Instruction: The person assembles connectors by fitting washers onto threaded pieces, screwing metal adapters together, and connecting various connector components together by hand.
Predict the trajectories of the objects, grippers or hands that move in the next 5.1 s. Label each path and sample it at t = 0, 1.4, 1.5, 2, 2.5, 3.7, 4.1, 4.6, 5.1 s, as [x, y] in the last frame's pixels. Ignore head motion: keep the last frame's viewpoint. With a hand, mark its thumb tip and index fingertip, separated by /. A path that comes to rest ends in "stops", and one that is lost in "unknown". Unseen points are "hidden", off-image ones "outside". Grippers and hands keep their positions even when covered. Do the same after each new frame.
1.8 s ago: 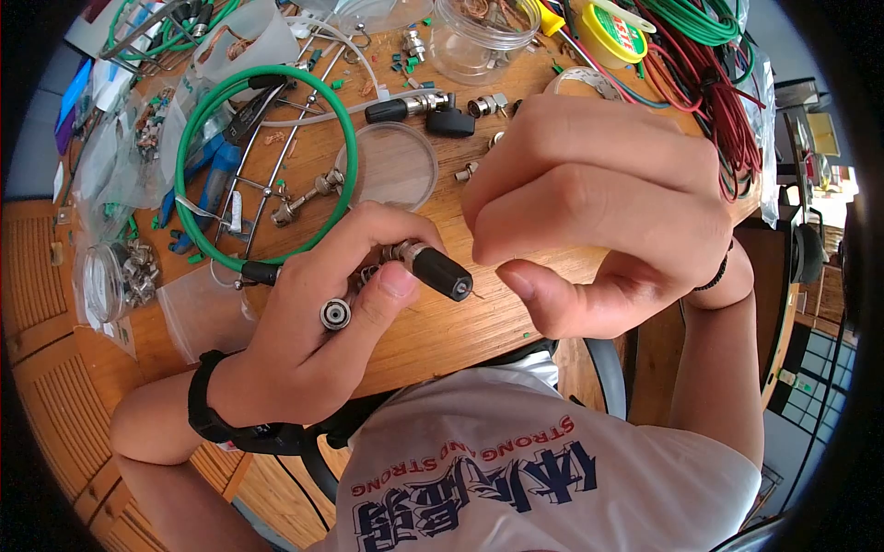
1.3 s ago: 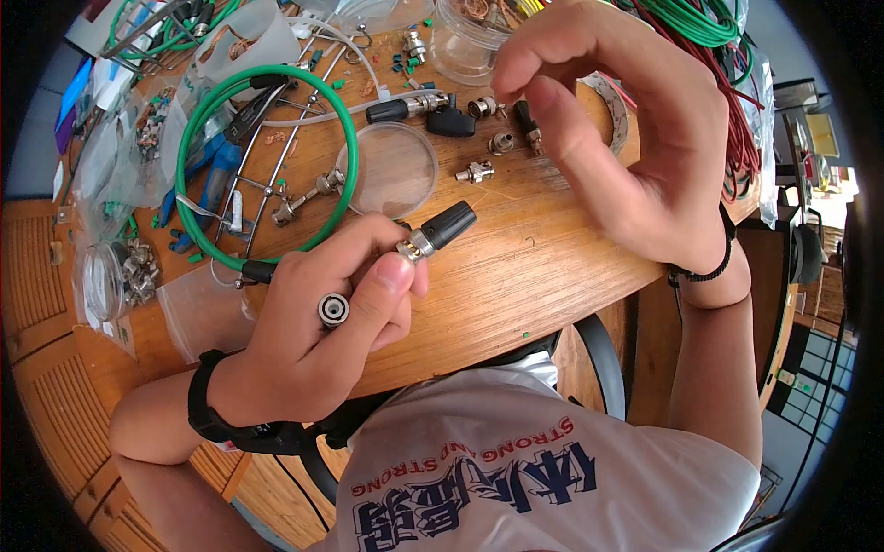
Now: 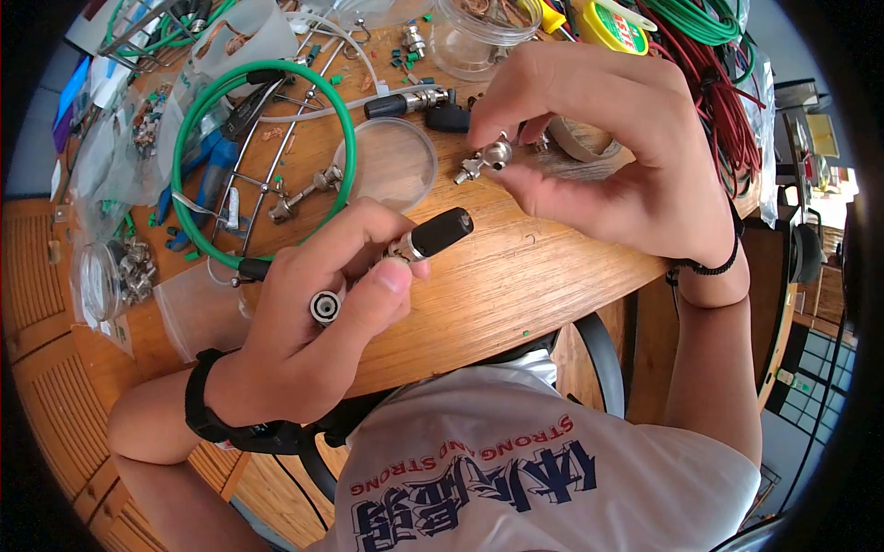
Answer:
BNC plug with black boot: [432, 236] [424, 219] [424, 219] [430, 224] [431, 227] [422, 271] [422, 267] [433, 232] [433, 235]
small silver BNC adapter: [497, 152] [488, 184] [488, 184] [486, 191] [487, 194] [483, 139] stops
left hand: [395, 257]/[409, 265] [387, 238]/[391, 271] [386, 240]/[391, 270] [396, 247]/[392, 271] [398, 252]/[392, 275] [390, 258]/[404, 269] [393, 259]/[405, 271] stops
right hand: [508, 167]/[499, 131] [509, 198]/[487, 162] [512, 197]/[487, 162] [512, 190]/[489, 166] [513, 196]/[495, 167] [512, 160]/[495, 121] [493, 159]/[481, 123] [472, 228]/[473, 195] [486, 218]/[500, 192]

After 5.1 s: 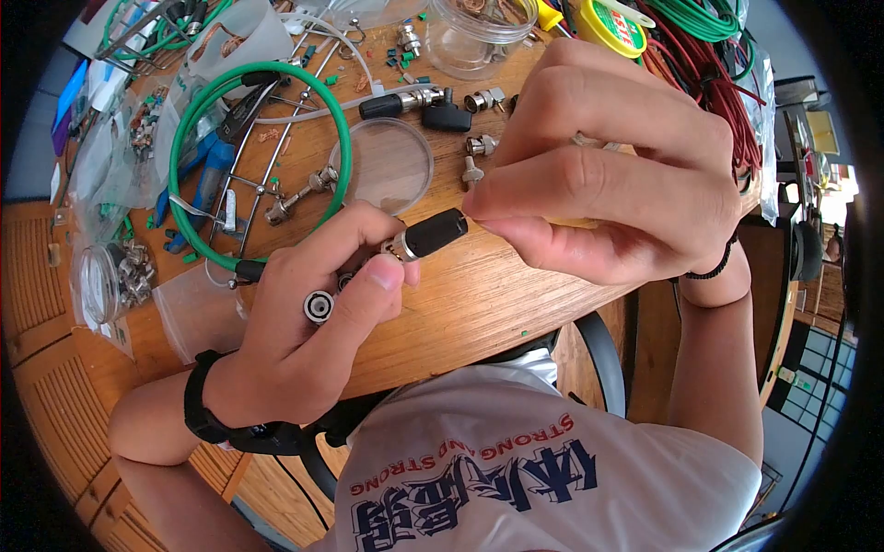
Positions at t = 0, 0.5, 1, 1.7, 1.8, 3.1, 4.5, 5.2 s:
BNC plug with black boot: [428, 236] [430, 242] [434, 244] [432, 244] [440, 240] [443, 234] [440, 234] [445, 223]
silver threaded BNC adapter: hidden hidden hidden hidden hidden [398, 259] [395, 261] [391, 239]
silver BNC connector with white insert: [318, 306] [322, 308] [324, 310] [334, 312] [335, 310] [358, 321] [327, 312] [320, 298]
left hand: [386, 260]/[397, 278] [394, 261]/[405, 274] [391, 254]/[399, 274] [400, 260]/[409, 275] [404, 260]/[417, 273] [404, 286]/[414, 221] [397, 280]/[397, 195] [369, 248]/[375, 221]
right hand: [481, 219]/[494, 193] [480, 204]/[496, 196] [475, 223]/[495, 205] [469, 256]/[460, 202] [471, 266]/[459, 204] [479, 248]/[463, 198] [473, 254]/[463, 203] [469, 246]/[467, 194]

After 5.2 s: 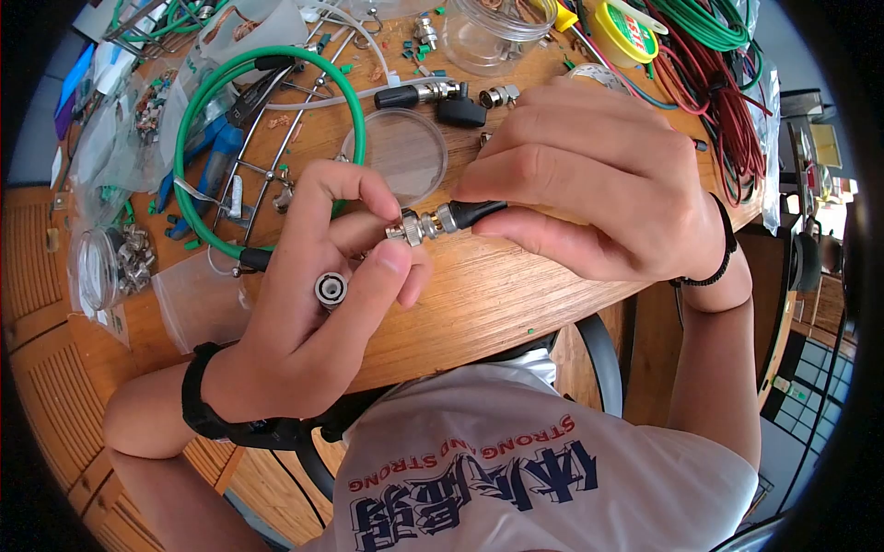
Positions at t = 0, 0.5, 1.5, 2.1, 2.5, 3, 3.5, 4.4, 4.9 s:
BNC plug with black boot: [461, 215] [463, 214] [460, 226] [467, 161] [466, 161] [466, 163] [468, 198] [484, 232] [475, 209]
silver threaded BNC adapter: [407, 229] [412, 231] [415, 245] [429, 244] [401, 183] [394, 131] stops
silver threaded BNC adapter with washer: hidden hidden [373, 270] [371, 275] [357, 252] [369, 235] [409, 242] [423, 251] [420, 234]
silver BNC connector with white insert: [330, 288] [337, 292] [347, 300] [345, 301] [336, 262] [335, 251] [377, 261] [357, 255] [361, 250]
left hand: [384, 238]/[389, 212] [397, 230]/[414, 256] [417, 257]/[402, 270] [423, 259]/[399, 278] [412, 214]/[400, 238] [379, 256]/[399, 197] [417, 255]/[406, 190] [425, 283]/[414, 222] [403, 253]/[402, 195]
right hand: [484, 239]/[486, 188] [484, 235]/[486, 179] [486, 247]/[481, 192] [496, 185]/[487, 142] [496, 172]/[487, 137] [491, 175]/[487, 141] [488, 197]/[482, 157] [489, 249]/[494, 199] [489, 232]/[493, 178]

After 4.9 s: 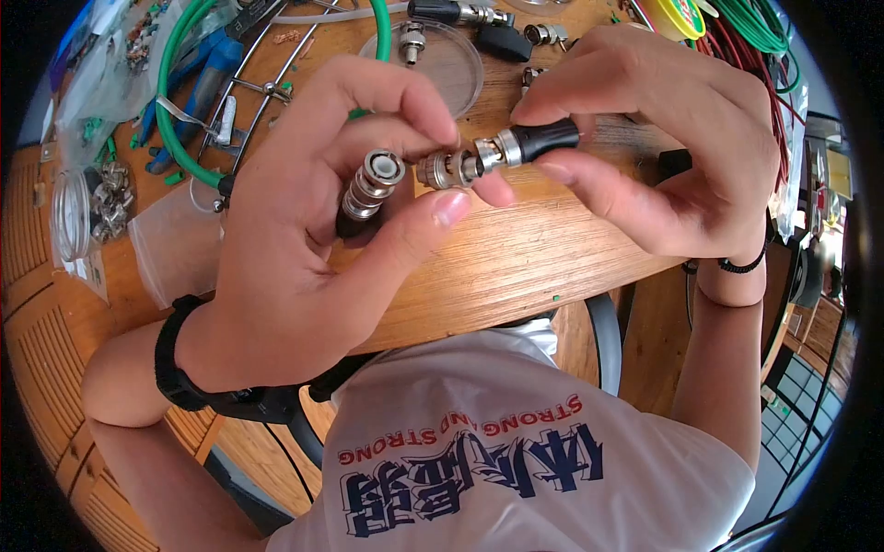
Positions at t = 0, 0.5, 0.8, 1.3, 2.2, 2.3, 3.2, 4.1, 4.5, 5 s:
BNC plug with black boot: [525, 144] [526, 153] [522, 169] [516, 166] [525, 145] [525, 149] [531, 172] [521, 178] [522, 164] [526, 162]
silver threaded BNC adapter with washer: [450, 168] [453, 182] [454, 187] [452, 185] hidden hidden [445, 180] [451, 179] [447, 169] [449, 181]
silver BNC connector with white insert: [373, 184] [370, 193] [363, 195] [362, 193] hidden hidden [343, 210] [335, 205] stops
left hand: [426, 191]/[432, 118] [436, 206]/[421, 158] [434, 213]/[417, 168] [430, 212]/[422, 169] unknown
right hand: [538, 175]/[551, 110] [545, 181]/[550, 118] [531, 198]/[555, 145] [533, 197]/[539, 137] [547, 166]/[549, 114] [541, 170]/[546, 114] [543, 186]/[527, 130] [540, 200]/[538, 134] [552, 184]/[558, 120] [532, 189]/[546, 122]

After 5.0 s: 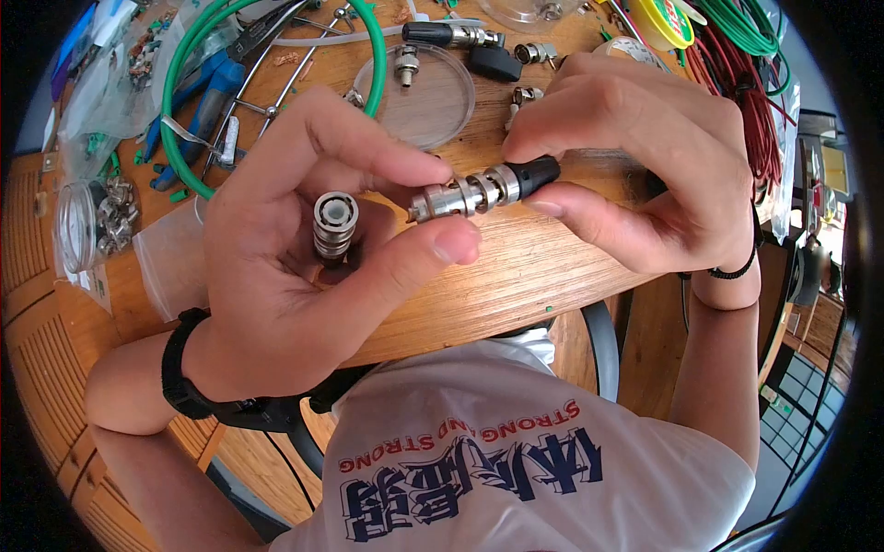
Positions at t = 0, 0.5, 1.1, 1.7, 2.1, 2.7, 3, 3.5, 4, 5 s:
BNC plug with black boot: [514, 182] [517, 185] [517, 192] [518, 195] [519, 198] [510, 175] [512, 179] [504, 209] [494, 202] [498, 203]
silver threaded BNC adapter with washer: [442, 201] [443, 206] [442, 208] [442, 205] [440, 206] [445, 201] [442, 209] [446, 224] [434, 224] [441, 221]
silver BNC connector with white insert: [334, 222] [336, 222] [338, 223] [338, 221] [336, 220] [342, 222] [348, 233] [379, 242] [368, 238] [376, 237]
left hand: [432, 236]/[403, 172] [427, 245]/[401, 189] [430, 240]/[397, 194] [421, 234]/[394, 191] [424, 234]/[402, 191] [416, 240]/[411, 185] [412, 243]/[405, 198] [427, 241]/[439, 235] [444, 238]/[443, 225] [434, 231]/[450, 225]
right hand: [521, 207]/[532, 143] [518, 212]/[533, 149] [527, 228]/[540, 151] [525, 234]/[541, 156] [523, 237]/[543, 159] [529, 202]/[540, 139] [531, 209]/[538, 144] [528, 244]/[531, 171] [710, 480]/[668, 535] [707, 500]/[702, 548]

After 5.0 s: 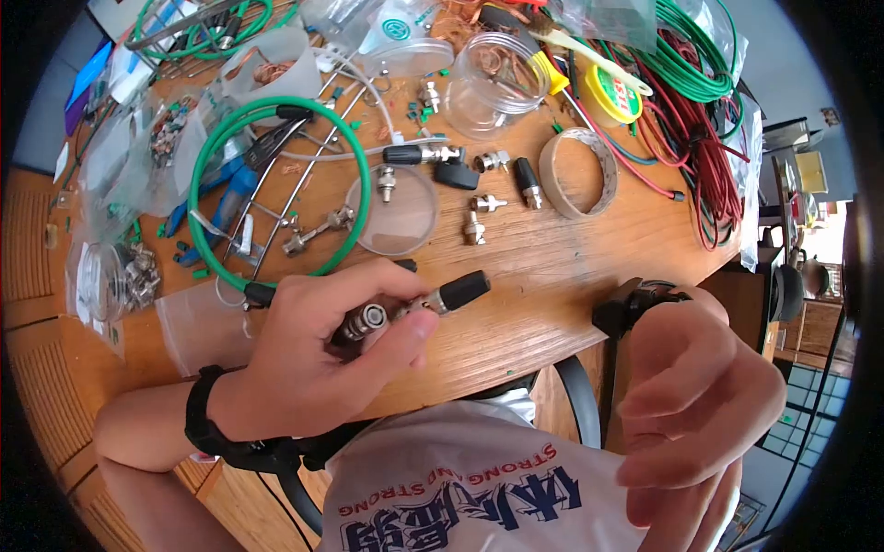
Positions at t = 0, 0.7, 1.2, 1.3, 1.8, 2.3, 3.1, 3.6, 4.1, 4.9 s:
BNC plug with black boot: [454, 294] [459, 292] hidden hidden hidden [441, 199] [394, 228] [387, 269] [381, 268] [392, 275]
silver threaded BNC adapter with washer: [412, 309] [415, 307] hidden hidden hidden hidden hidden [340, 276] [344, 286] [346, 289]
silver BNC connector with white insert: [365, 322] [365, 320] hidden hidden hidden hidden [293, 263] [290, 295] [287, 300] [295, 302]
left hand: [407, 317]/[419, 311] [406, 317]/[419, 308] [438, 295]/[446, 282] [437, 282]/[444, 279] [480, 530]/[466, 455] [389, 253]/[409, 253] [357, 270]/[378, 272] [340, 292]/[349, 273] [341, 295]/[349, 283] [338, 299]/[346, 293]
right hand: [638, 510]/[639, 549] [618, 524]/[625, 548] outside/[578, 529] outside/[554, 544] [466, 498]/[463, 496] [381, 331]/[362, 278] [442, 472]/[392, 446] [427, 247]/[423, 208] [423, 239]/[429, 222] [505, 473]/[555, 413]

